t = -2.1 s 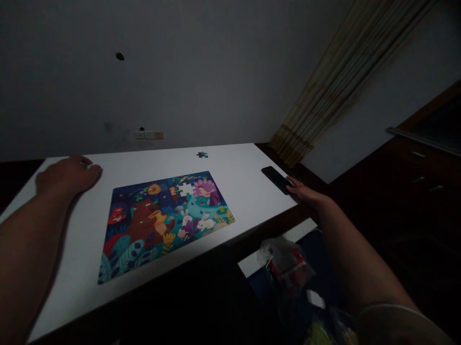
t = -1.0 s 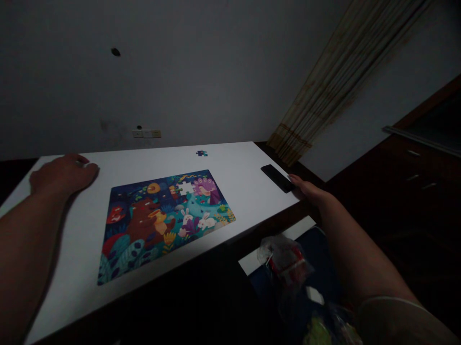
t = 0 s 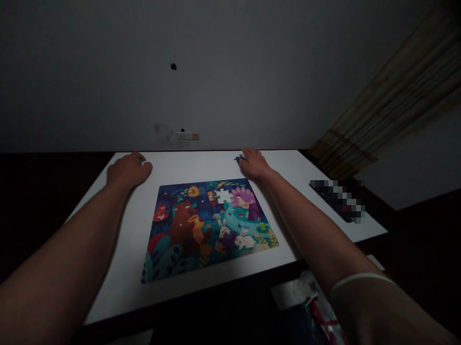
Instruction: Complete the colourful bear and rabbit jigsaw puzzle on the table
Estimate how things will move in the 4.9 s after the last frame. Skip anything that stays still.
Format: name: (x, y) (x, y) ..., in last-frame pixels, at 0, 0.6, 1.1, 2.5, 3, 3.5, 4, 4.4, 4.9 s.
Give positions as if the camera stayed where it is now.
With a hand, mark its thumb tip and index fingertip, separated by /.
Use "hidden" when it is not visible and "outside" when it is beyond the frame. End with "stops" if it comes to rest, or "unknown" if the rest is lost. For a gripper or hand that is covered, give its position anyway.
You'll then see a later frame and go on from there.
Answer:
blue and teal jigsaw piece: (240, 159) (239, 164) (237, 166) (225, 187) (225, 197) stops
right hand: (241, 160)/(242, 153) (242, 168)/(237, 158) (238, 168)/(232, 157) (231, 188)/(219, 185) (227, 190)/(219, 188) (230, 194)/(220, 190) stops

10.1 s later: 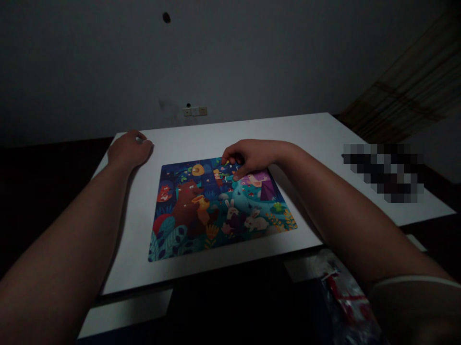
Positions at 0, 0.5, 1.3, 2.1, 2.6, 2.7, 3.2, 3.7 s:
left hand: (152, 143)/(144, 142) (151, 143)/(144, 141) (150, 142)/(144, 141) (151, 141)/(143, 142) (151, 142)/(142, 142) (151, 142)/(143, 142) (150, 143)/(143, 141) (163, 150)/(154, 138)
right hand: (239, 179)/(224, 166) (236, 176)/(230, 169) (236, 173)/(231, 166) (238, 173)/(232, 167) (236, 173)/(230, 166) (236, 173)/(230, 165) (234, 171)/(232, 160) (288, 179)/(280, 182)

